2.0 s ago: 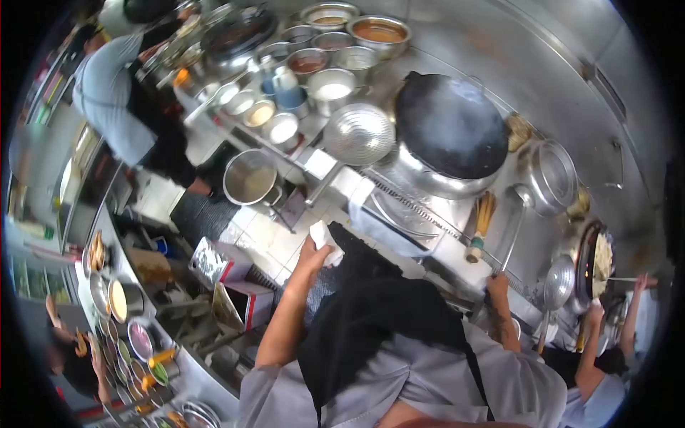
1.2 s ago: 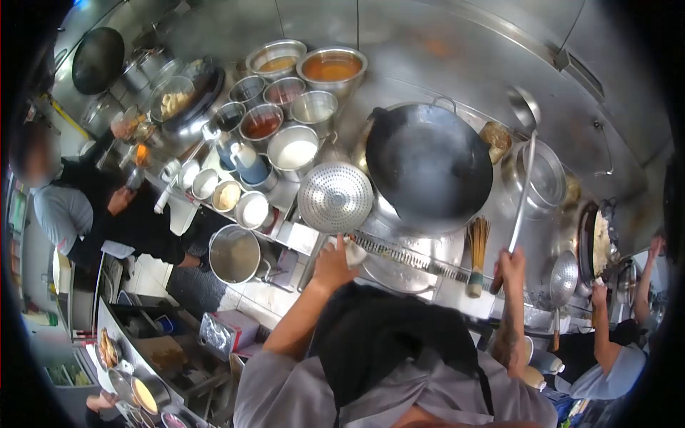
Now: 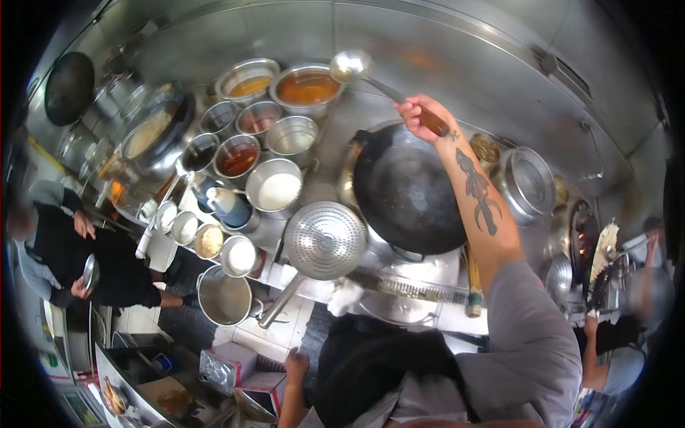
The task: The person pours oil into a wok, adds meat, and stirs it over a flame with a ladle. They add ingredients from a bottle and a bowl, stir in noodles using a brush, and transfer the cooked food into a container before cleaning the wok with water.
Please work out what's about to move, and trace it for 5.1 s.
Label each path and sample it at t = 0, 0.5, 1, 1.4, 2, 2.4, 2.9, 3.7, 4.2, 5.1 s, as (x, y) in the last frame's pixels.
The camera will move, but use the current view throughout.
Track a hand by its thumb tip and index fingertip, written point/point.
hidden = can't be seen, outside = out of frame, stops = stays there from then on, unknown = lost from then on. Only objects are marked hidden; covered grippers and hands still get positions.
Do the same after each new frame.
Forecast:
long steel ladle with wooden handle: (385, 90) (468, 211) (467, 245) (465, 254) (451, 267) (420, 291) (446, 247) (497, 247) (490, 243) (484, 264)
small steel meat bowl: hidden hidden hidden hidden outside outside outside (348, 307) (430, 187) (421, 189)
left hand: (304, 355)/(298, 349) (429, 345)/(430, 333) (442, 351)/(445, 329) (441, 352)/(442, 333) (302, 406)/(294, 401) outside outside (321, 322)/(315, 331) (407, 195)/(408, 188) (401, 201)/(391, 209)
right hand: (407, 101)/(402, 105) (485, 252)/(481, 247) (479, 285)/(480, 275) (484, 299)/(482, 281) (456, 302)/(448, 282) (371, 328)/(354, 315) (416, 273)/(404, 262) (506, 284)/(505, 272) (488, 280)/(487, 278) (494, 306)/(490, 296)

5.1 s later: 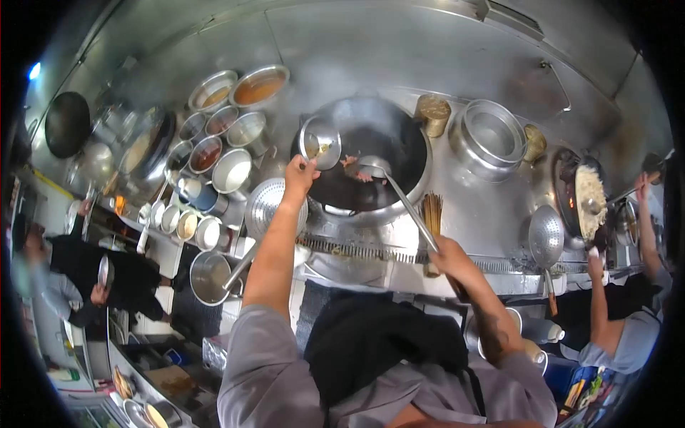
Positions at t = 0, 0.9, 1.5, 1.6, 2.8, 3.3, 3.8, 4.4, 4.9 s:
long steel ladle with wooden handle: (410, 209) (388, 213) (390, 200) (390, 202) hidden (353, 240) (391, 191) (397, 202) (387, 185)
small steel meat bowl: (320, 143) (209, 388) outside outside outside outside hidden hidden hidden
left hand: (315, 160)/(307, 168) (231, 397)/(234, 400) outside outside outside outside outside (306, 317)/(292, 307) (315, 281)/(312, 281)
right hand: (431, 254)/(426, 244) (410, 245)/(408, 237) (416, 222)/(413, 220) (414, 224)/(411, 223) (388, 195)/(387, 194) (255, 273)/(257, 271) (411, 212)/(410, 205) (431, 245)/(430, 230) (408, 220)/(411, 205)

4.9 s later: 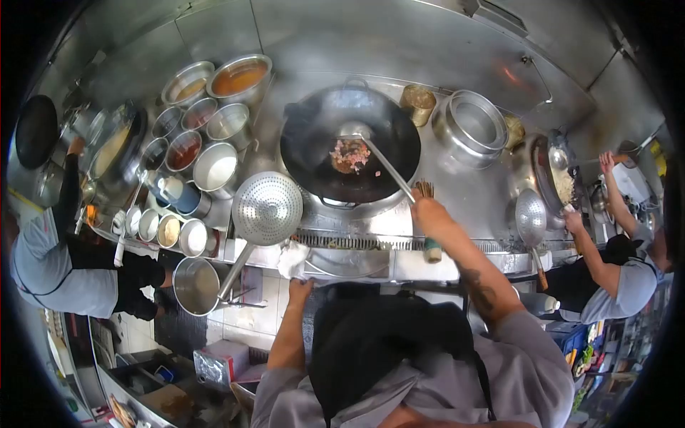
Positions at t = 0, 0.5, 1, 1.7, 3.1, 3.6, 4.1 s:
long steel ladle with wooden handle: (392, 173) (394, 181) (390, 190) (390, 160) (184, 120) (284, 129) (344, 170)
left hand: (312, 279)/(308, 279) (308, 292)/(300, 288) (302, 298)/(296, 297) (287, 306)/(284, 307) (215, 369)/(219, 369) (255, 365)/(257, 364) (266, 379)/(267, 379)
right hand: (415, 207)/(416, 192) (409, 215)/(412, 199) (414, 228)/(416, 214) (409, 198)/(408, 179) (191, 122)/(190, 126) (307, 147)/(301, 148) (375, 238)/(366, 217)

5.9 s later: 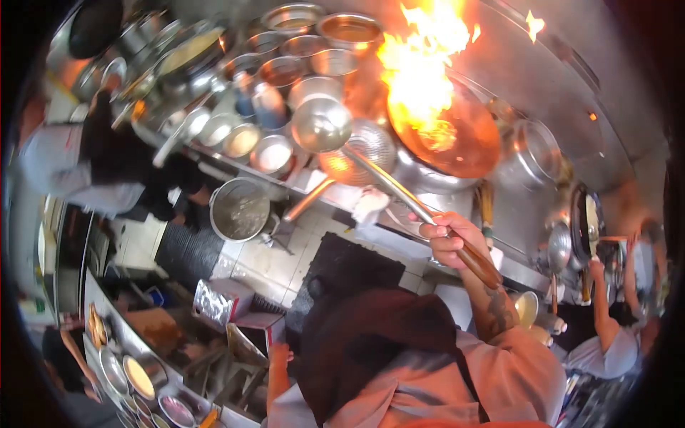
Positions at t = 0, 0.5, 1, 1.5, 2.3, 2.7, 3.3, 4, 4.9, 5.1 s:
long steel ladle with wooden handle: (396, 188) (480, 159) (473, 170) (487, 175) (481, 170) (482, 161) (495, 165) (461, 113) (437, 74) (430, 66)
large black wok: (445, 125) (445, 125) (445, 125) (445, 125) (445, 125) (448, 125) (449, 126) (431, 115) stops
left hand: (287, 346)/(288, 345) (315, 325)/(314, 327) (303, 323)/(304, 323) (292, 322)/(290, 320) (464, 194)/(465, 181) (464, 182)/(463, 182) (460, 179)/(461, 177) (204, 125)/(200, 120) (194, 120)/(194, 125) (200, 119)/(199, 123)
right hand: (440, 219)/(418, 218) (480, 186)/(480, 185) (487, 196)/(485, 198) (499, 219)/(501, 211) (489, 197)/(489, 192) (485, 188)/(486, 182) (499, 197)/(501, 184) (451, 157)/(453, 153) (426, 119)/(429, 115) (420, 116)/(423, 111)

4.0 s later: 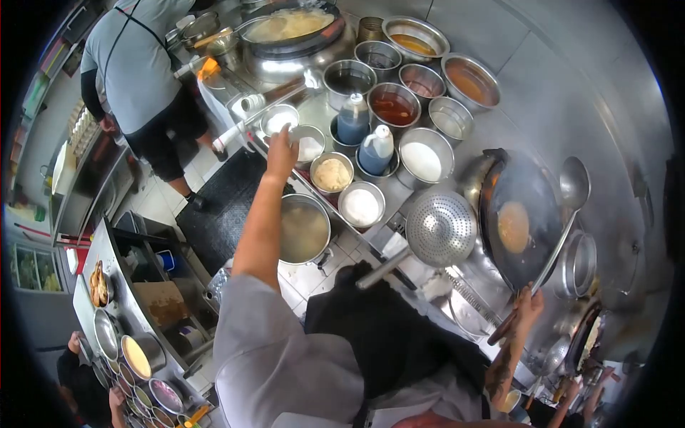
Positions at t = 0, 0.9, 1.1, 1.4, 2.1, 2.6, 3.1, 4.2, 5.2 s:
long steel ladle with wooden handle: (553, 251) (558, 213) (557, 205) (559, 201) (437, 171) (359, 178) (415, 174) (449, 191) (457, 227)
small metal seasoning spoon: hidden (298, 135) (289, 132) (304, 136) (296, 151) (257, 128) (305, 137) (328, 158) (329, 167)
left hand: (294, 138)/(290, 130) (286, 132)/(284, 137) (292, 131)/(289, 134) (297, 134)/(294, 135) (271, 147)/(273, 150) (244, 127)/(242, 130) (300, 130)/(296, 132) (325, 158)/(322, 159) (311, 157)/(308, 159)
right hand: (527, 287)/(530, 283) (529, 253)/(532, 248) (527, 250)/(530, 245) (527, 251)/(530, 245) (441, 226)/(437, 212) (390, 224)/(378, 218) (426, 212)/(416, 199) (456, 236)/(443, 218) (466, 286)/(458, 273)

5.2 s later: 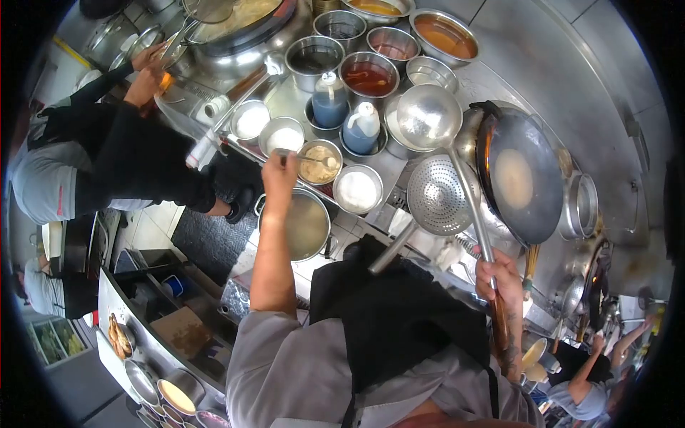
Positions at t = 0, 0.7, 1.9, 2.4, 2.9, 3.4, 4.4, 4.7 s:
long steel ladle with wooden handle: (468, 203) (461, 231) (461, 237) (455, 103) (365, 41) (366, 30) (543, 207) (540, 230)
small metal seasoning spoon: (315, 159) (364, 181) (349, 170) (329, 175) hidden hidden hidden hidden
left hand: (293, 154)/(289, 156) (355, 181)/(350, 184) (332, 170)/(327, 172) (336, 185)/(327, 186) (294, 277)/(282, 272) (289, 286)/(275, 280) (385, 141)/(356, 113) (387, 134)/(358, 112)
right hand: (487, 264)/(476, 251) (482, 284)/(470, 275) (489, 289)/(478, 281) (474, 140)/(464, 137) (363, 54)/(367, 58) (372, 40)/(371, 42) (536, 232)/(533, 232) (536, 256)/(533, 254)

